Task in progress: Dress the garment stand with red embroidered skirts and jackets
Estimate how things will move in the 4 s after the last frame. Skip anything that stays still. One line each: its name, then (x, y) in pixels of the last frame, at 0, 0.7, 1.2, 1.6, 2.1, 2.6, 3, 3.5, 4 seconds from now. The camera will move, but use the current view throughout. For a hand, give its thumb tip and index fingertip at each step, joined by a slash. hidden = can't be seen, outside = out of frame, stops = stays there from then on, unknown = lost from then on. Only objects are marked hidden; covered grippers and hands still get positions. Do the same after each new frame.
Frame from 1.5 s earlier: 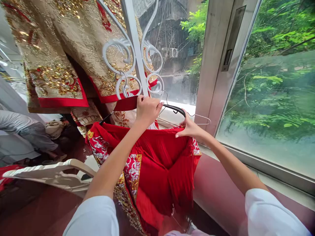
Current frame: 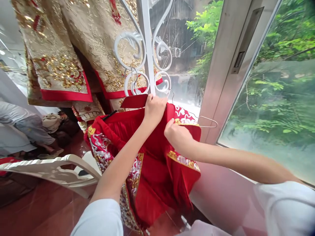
red pleated embroidered skirt: (150, 161) (141, 156) (145, 157) (145, 158) (145, 159) (143, 160) (142, 161) (144, 158) (138, 157)
red and black hanger: (138, 101) (132, 103) (128, 103) (134, 103) (133, 103) stops
left hand: (163, 102)/(165, 106) (121, 119)/(117, 114) (86, 124)/(85, 132) unknown
right hand: (165, 123)/(161, 122) (156, 109)/(160, 113) (128, 106)/(137, 104) (134, 107)/(142, 104) (131, 106)/(140, 104) (130, 105)/(139, 105) (131, 106)/(140, 104) (132, 107)/(138, 105) (132, 106)/(136, 106)

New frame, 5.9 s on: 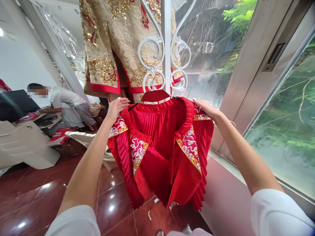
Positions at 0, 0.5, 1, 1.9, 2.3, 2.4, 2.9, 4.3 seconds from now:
red pleated embroidered skirt: (160, 149) (161, 152) (159, 147) (155, 143) (154, 144) (154, 144) (154, 143) (152, 143)
left hand: (119, 99)/(126, 104) (154, 152)/(148, 147) (154, 141)/(149, 138) (148, 170)/(149, 176) (155, 178)/(155, 178) (158, 179)/(160, 180) (164, 172)/(164, 174) unknown
right hand: (191, 100)/(189, 109) (191, 113)/(191, 105) (191, 116)/(192, 105) (162, 159)/(159, 154) (162, 163)/(158, 161) (162, 165)/(159, 164) (166, 170)/(164, 169) (161, 166)/(160, 170)

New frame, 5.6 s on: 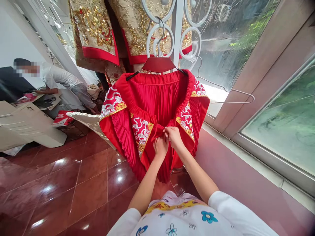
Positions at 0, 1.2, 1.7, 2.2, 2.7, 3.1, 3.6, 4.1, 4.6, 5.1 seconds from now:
red pleated embroidered skirt: (156, 121) (163, 119) (166, 123) (167, 124) (168, 124) (168, 123) (167, 123) (170, 122) (171, 125) (171, 125)
left hand: (165, 137)/(166, 137) (164, 123)/(164, 127) (180, 145)/(181, 152) (171, 137)/(173, 140) (170, 130)/(168, 125) (171, 131)/(169, 129) (152, 139)/(162, 145) (185, 160)/(186, 158) (111, 167)/(119, 156) (173, 135)/(175, 128)
right hand: (165, 127)/(164, 131) (172, 122)/(172, 124) (173, 135)/(173, 138) (178, 137)/(179, 138) (176, 137)/(178, 139) (177, 137)/(179, 139) (177, 136)/(179, 138) (182, 132)/(184, 135) stops

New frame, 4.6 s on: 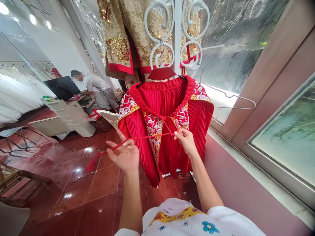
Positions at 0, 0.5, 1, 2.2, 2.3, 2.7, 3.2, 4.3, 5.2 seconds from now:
left hand: (114, 149)/(120, 142) (168, 134)/(172, 129) (147, 117)/(148, 121) (156, 103)/(154, 103) (153, 101)/(151, 102) (151, 104)/(153, 106) (169, 101)/(167, 102) (162, 99)/(161, 99) (158, 103)/(153, 107)
right hand: (175, 133)/(178, 136) (176, 133)/(179, 136) (186, 115)/(186, 117) (176, 101)/(185, 105) (180, 98)/(190, 103) (180, 110)/(181, 111) (169, 98)/(164, 98) (176, 97)/(177, 99) (183, 101)/(187, 101)

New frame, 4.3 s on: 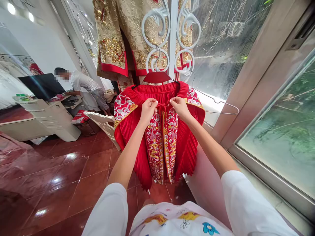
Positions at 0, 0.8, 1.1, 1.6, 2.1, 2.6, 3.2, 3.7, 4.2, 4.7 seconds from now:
red pleated embroidered skirt: (159, 130) (161, 132) (161, 132) (161, 135) (161, 133) (163, 137) (159, 133) (157, 133) (162, 130) (163, 133)
left hand: (156, 102)/(155, 102) (152, 106)/(147, 110) (153, 106)/(147, 110) (132, 96)/(129, 85) unknown
right hand: (170, 100)/(171, 102) (176, 104)/(180, 105) (179, 105)/(180, 106) (185, 91)/(183, 81) (188, 80)/(189, 89) (186, 98)/(194, 86) (178, 113)/(177, 115) (179, 90)/(178, 83) (185, 80)/(186, 84) (184, 77)/(192, 85)

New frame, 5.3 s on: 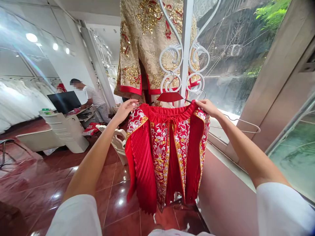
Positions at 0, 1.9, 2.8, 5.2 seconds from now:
red pleated embroidered skirt: (166, 149) (213, 209) stops
left hand: (138, 107)/(140, 104) outside unknown

